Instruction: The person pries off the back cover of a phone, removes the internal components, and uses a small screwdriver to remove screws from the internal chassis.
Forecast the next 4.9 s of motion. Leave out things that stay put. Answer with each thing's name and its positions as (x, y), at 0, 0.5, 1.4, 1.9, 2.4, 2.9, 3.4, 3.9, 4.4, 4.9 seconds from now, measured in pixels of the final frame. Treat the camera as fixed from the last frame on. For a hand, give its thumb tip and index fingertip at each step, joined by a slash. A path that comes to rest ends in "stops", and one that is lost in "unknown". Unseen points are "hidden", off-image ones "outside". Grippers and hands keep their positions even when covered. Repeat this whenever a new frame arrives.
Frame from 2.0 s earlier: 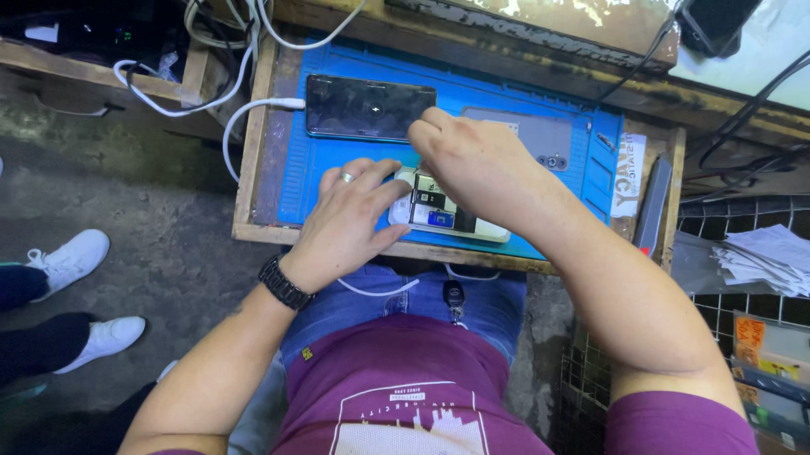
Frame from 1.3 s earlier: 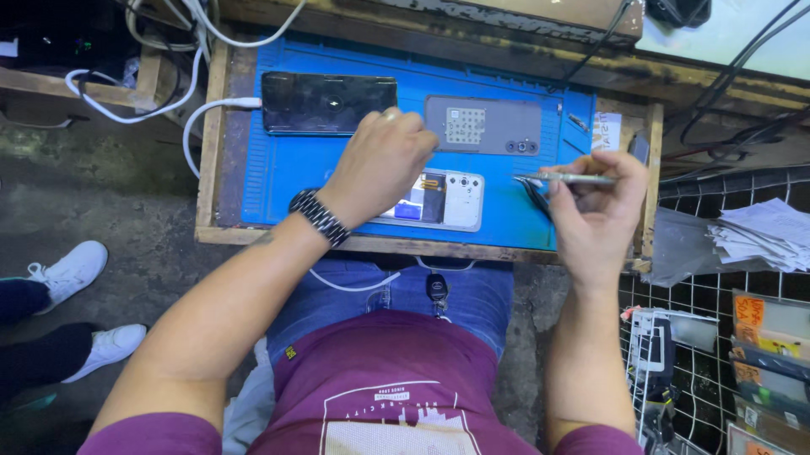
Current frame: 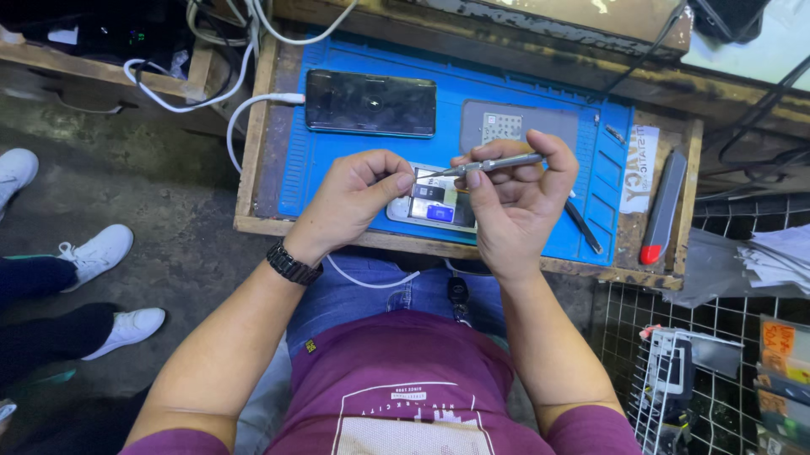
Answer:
small silver screwdriver: (487, 166) (470, 172) (433, 166) (424, 167) (415, 160) hidden hidden hidden hidden (604, 189)
left hand: (410, 177)/(415, 182) (407, 178)/(413, 180) (387, 189)/(414, 175) (390, 190)/(412, 174) (405, 216)/(405, 151) (405, 217)/(402, 153) (405, 217)/(400, 152) (405, 217)/(401, 154) (404, 216)/(403, 157) (413, 200)/(415, 172)
right hand: (470, 175)/(530, 140) (454, 185)/(503, 154) (428, 176)/(437, 149) (421, 179)/(419, 158) (414, 176)/(426, 153) (415, 187)/(417, 160) (411, 190)/(416, 167) (413, 178)/(429, 164) (413, 173)/(427, 166) (584, 190)/(631, 170)

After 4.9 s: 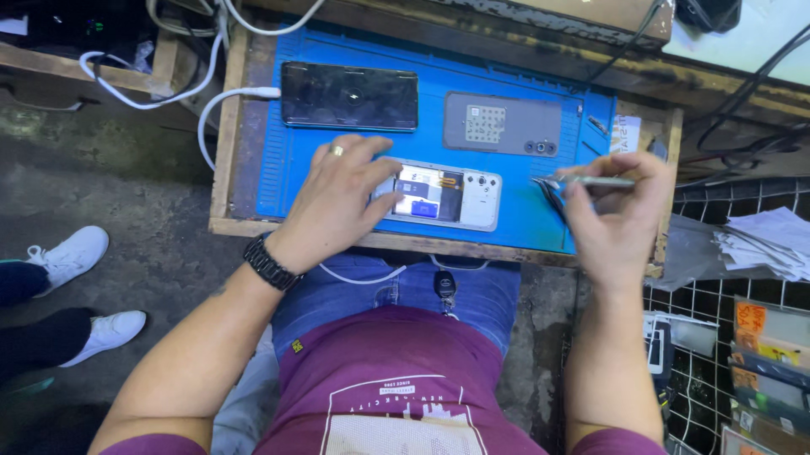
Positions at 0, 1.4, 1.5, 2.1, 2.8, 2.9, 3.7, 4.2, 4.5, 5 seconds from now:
small silver screwdriver: (587, 181) (560, 207) (561, 207) (509, 177) (471, 170) (455, 167) (401, 162) (394, 167) hidden hidden
left hand: (396, 199)/(397, 171) (469, 125)/(461, 131) (473, 120)/(462, 127) (428, 180)/(428, 185) (403, 185)/(400, 184) (395, 182)/(393, 181) (357, 192)/(380, 175) (377, 222)/(376, 152) stops
right hand: (568, 183)/(613, 161) (546, 213)/(596, 189) (546, 214)/(597, 190) (493, 186)/(559, 156) (451, 182)/(505, 145) (436, 182)/(483, 140) (395, 173)/(405, 137) (383, 177)/(411, 168) (371, 166)/(405, 161) (380, 171)/(401, 166)

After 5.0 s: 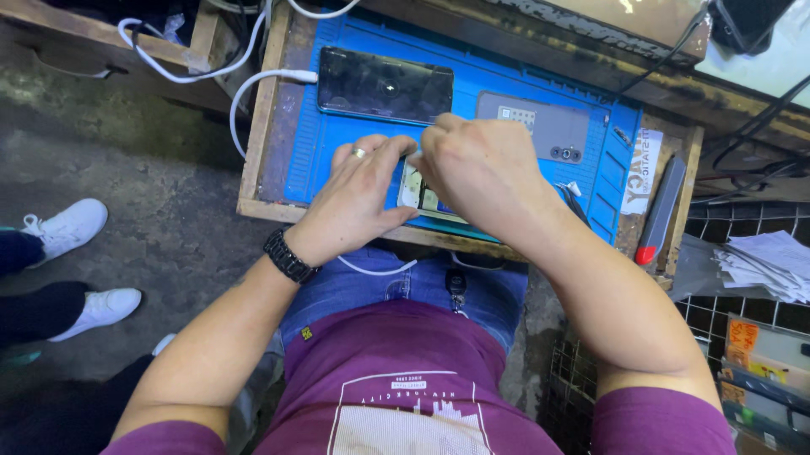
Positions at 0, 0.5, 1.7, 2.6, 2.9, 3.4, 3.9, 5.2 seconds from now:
small silver screwdriver: hidden hidden (517, 133) (594, 206) (592, 207) (572, 201) (504, 195) (453, 176)
left hand: (410, 215)/(408, 146) (414, 214)/(410, 138) (412, 217)/(410, 148) (510, 123)/(502, 131) (516, 118)/(507, 120) (461, 161)/(452, 141) (423, 183)/(417, 175) (403, 202)/(425, 181)
right hand: (419, 165)/(440, 161) (419, 172)/(423, 154) (517, 145)/(525, 132) (582, 211)/(624, 197) (582, 211)/(622, 196) (558, 204)/(613, 188) (488, 206)/(550, 180) (442, 184)/(465, 151)

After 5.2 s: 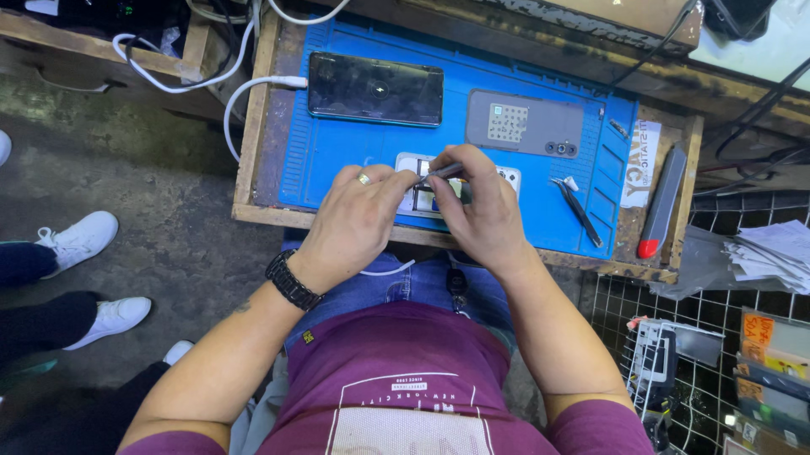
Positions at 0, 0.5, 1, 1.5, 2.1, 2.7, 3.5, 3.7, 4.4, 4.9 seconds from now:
small silver screwdriver: (442, 173) (430, 180) hidden hidden hidden hidden (592, 220) stops
left hand: (393, 200)/(414, 178) (398, 203)/(409, 176) (403, 218)/(403, 151) (403, 217)/(401, 152) (402, 218)/(401, 154) (403, 219)/(401, 163) (496, 127)/(491, 131) (495, 122)/(489, 130) (499, 117)/(493, 118) (496, 106)/(491, 102)
right hand: (432, 182)/(451, 147) (426, 191)/(427, 169) (413, 182)/(439, 174) (415, 178)/(435, 172) (413, 181)/(428, 171) (415, 184)/(424, 172) (582, 223)/(620, 210) stops

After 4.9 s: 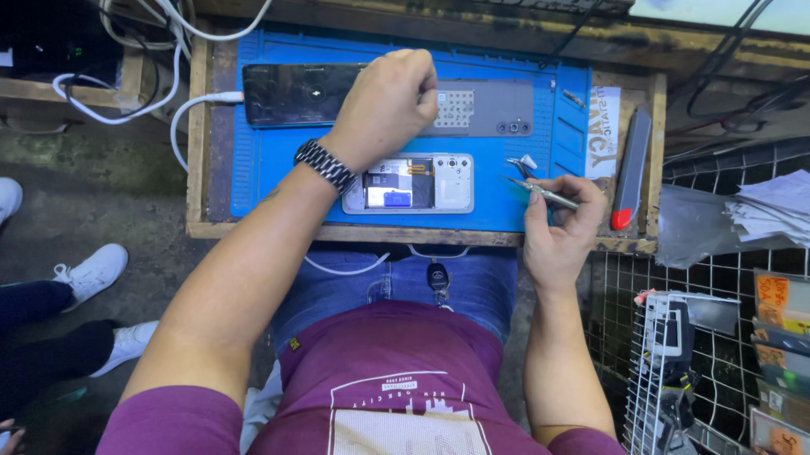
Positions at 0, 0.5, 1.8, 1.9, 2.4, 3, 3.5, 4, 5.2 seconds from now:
small silver screwdriver: (545, 193) (466, 182) (349, 178) (349, 179) hidden hidden hidden hidden (564, 195)
left hand: (428, 92)/(421, 89) (369, 182)/(359, 172) (316, 206)/(328, 172) (318, 205)/(327, 172) (338, 222)/(323, 157) (342, 217)/(328, 155) (342, 219)/(328, 156) (342, 219)/(328, 154) (438, 115)/(431, 122)
right hand: (535, 198)/(567, 179) (450, 192)/(506, 164) (352, 189)/(350, 157) (352, 190)/(348, 158) (322, 191)/(335, 169) (326, 182)/(348, 173) (331, 186)/(351, 180) (324, 193)/(332, 175) (557, 196)/(579, 197)

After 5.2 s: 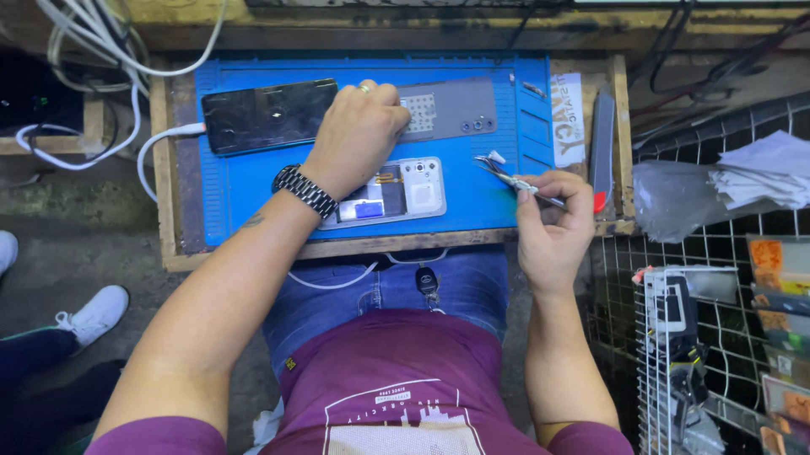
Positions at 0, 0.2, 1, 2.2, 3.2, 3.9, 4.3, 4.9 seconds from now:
small silver screwdriver: (530, 190) (536, 188) (423, 187) (364, 191) (322, 226) hidden hidden hidden
left hand: (399, 125)/(393, 132) (405, 119)/(399, 125) (341, 200)/(354, 205) (317, 219)/(313, 217) (297, 250)/(313, 225) (310, 244)/(308, 187) (302, 235)/(302, 187) (304, 232)/(305, 186)
right hand: (524, 191)/(544, 190) (526, 190)/(555, 185) (408, 199)/(451, 169) (355, 206)/(370, 157) (325, 236)/(313, 213) (292, 235)/(314, 226) (296, 226)/(307, 216) (302, 232)/(317, 221)

